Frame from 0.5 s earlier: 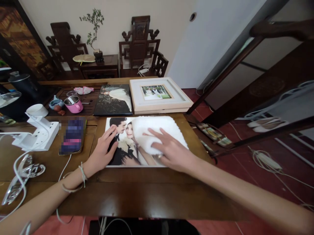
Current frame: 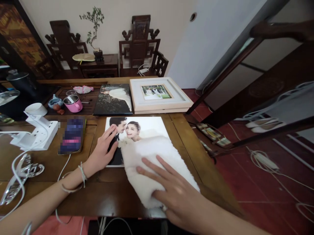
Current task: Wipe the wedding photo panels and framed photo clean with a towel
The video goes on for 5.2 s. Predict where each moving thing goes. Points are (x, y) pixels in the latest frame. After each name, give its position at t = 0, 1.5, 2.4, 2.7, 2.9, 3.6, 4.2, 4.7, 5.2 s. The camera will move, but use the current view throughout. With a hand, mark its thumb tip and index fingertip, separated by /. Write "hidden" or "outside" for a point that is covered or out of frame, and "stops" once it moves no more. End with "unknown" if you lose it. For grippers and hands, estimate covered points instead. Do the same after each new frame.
white fluffy towel: (156, 168) (154, 163) (140, 133) (124, 120) (139, 122) (162, 138) (166, 170) (157, 134) (148, 133)
right hand: (168, 200)/(152, 200) (164, 199)/(145, 196) (146, 153)/(132, 150) (128, 129)/(124, 130) (147, 131)/(144, 131) (173, 158)/(157, 156) (178, 201)/(164, 203) (167, 158)/(153, 158) (156, 153)/(142, 152)

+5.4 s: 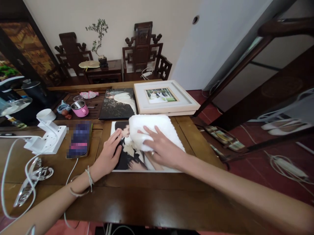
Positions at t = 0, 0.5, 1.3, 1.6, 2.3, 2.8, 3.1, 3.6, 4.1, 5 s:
white fluffy towel: (153, 132) (151, 141) (153, 154) (150, 136) (140, 166) (134, 127) (142, 126) (169, 161) (164, 136) (162, 156)
right hand: (156, 153)/(142, 151) (159, 164)/(143, 162) (166, 181)/(145, 177) (153, 160)/(137, 153) (155, 194)/(135, 194) (143, 140)/(139, 144) (150, 138)/(146, 141) (177, 188)/(172, 194) (169, 157)/(164, 160) (166, 180)/(156, 181)

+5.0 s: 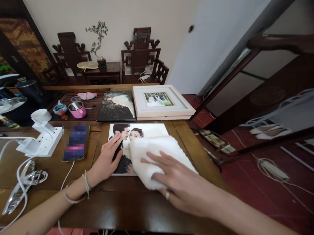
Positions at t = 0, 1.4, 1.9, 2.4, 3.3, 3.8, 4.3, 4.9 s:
white fluffy towel: (159, 160) (162, 142) (156, 138) (171, 161) (179, 170) (156, 132) (168, 158) (178, 175)
right hand: (164, 184)/(154, 185) (172, 167)/(154, 164) (174, 156)/(156, 155) (197, 183)/(174, 184) (200, 194)/(177, 196) (167, 149)/(151, 149) (192, 180)/(171, 181) (208, 203)/(183, 205)

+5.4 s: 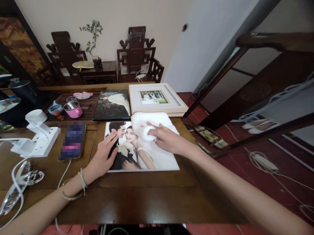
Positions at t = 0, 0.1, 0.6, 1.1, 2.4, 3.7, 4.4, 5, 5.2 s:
white fluffy towel: (151, 127) (153, 133) (147, 137) (153, 165) (142, 134) (154, 126) (151, 131) (161, 160) (153, 132)
right hand: (161, 141)/(149, 144) (163, 150)/(150, 153) (157, 154)/(144, 158) (177, 188)/(156, 195) (146, 154)/(133, 152) (160, 135)/(153, 137) (167, 146)/(158, 147) (191, 177)/(169, 175) (166, 146)/(159, 147)

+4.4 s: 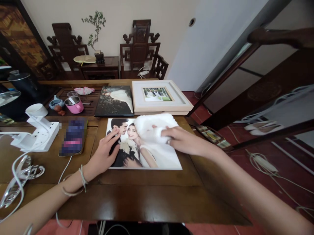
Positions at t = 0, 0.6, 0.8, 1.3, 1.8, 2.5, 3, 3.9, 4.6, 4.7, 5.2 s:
white fluffy towel: (155, 129) (164, 158) (156, 129) (168, 166) (154, 125) (151, 125) (166, 168) (151, 154) (150, 165) (154, 149) (141, 167)
left hand: (119, 145)/(124, 134) (119, 145)/(124, 134) (119, 145)/(124, 134) (119, 145)/(124, 134) (119, 145)/(124, 134) (118, 146)/(124, 134) (119, 145)/(123, 134) (118, 144)/(122, 131) (117, 145)/(123, 131) (118, 145)/(123, 131) (115, 143)/(119, 128)
right hand: (171, 144)/(160, 145) (195, 177)/(172, 174) (169, 144)/(162, 145) (199, 187)/(175, 191) (165, 140)/(156, 143) (164, 139)/(155, 142) (192, 187)/(171, 193) (166, 175)/(149, 179) (165, 190)/(143, 191) (164, 172)/(145, 170) (157, 191)/(138, 197)

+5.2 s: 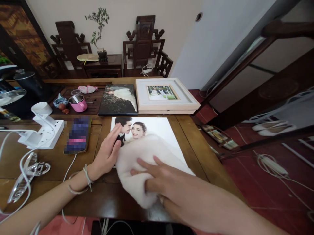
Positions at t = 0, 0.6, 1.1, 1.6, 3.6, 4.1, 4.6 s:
white fluffy towel: (147, 166) (125, 122) (171, 148) (158, 122) outside (180, 164) (178, 150)
white wedding portrait panel with yellow stand: (143, 140) (143, 140) (143, 140) (143, 140) (215, 98) (159, 128) (153, 148)
left hand: (120, 141)/(124, 126) (123, 145)/(130, 137) (123, 145)/(130, 136) (123, 145)/(130, 137) (127, 141)/(130, 139) (120, 134)/(120, 130) (122, 136)/(123, 134)
right hand: (164, 191)/(144, 197) (134, 132)/(129, 134) (192, 167)/(180, 170) (168, 137)/(164, 139) (221, 114)/(239, 121) (203, 126)/(193, 122) unknown

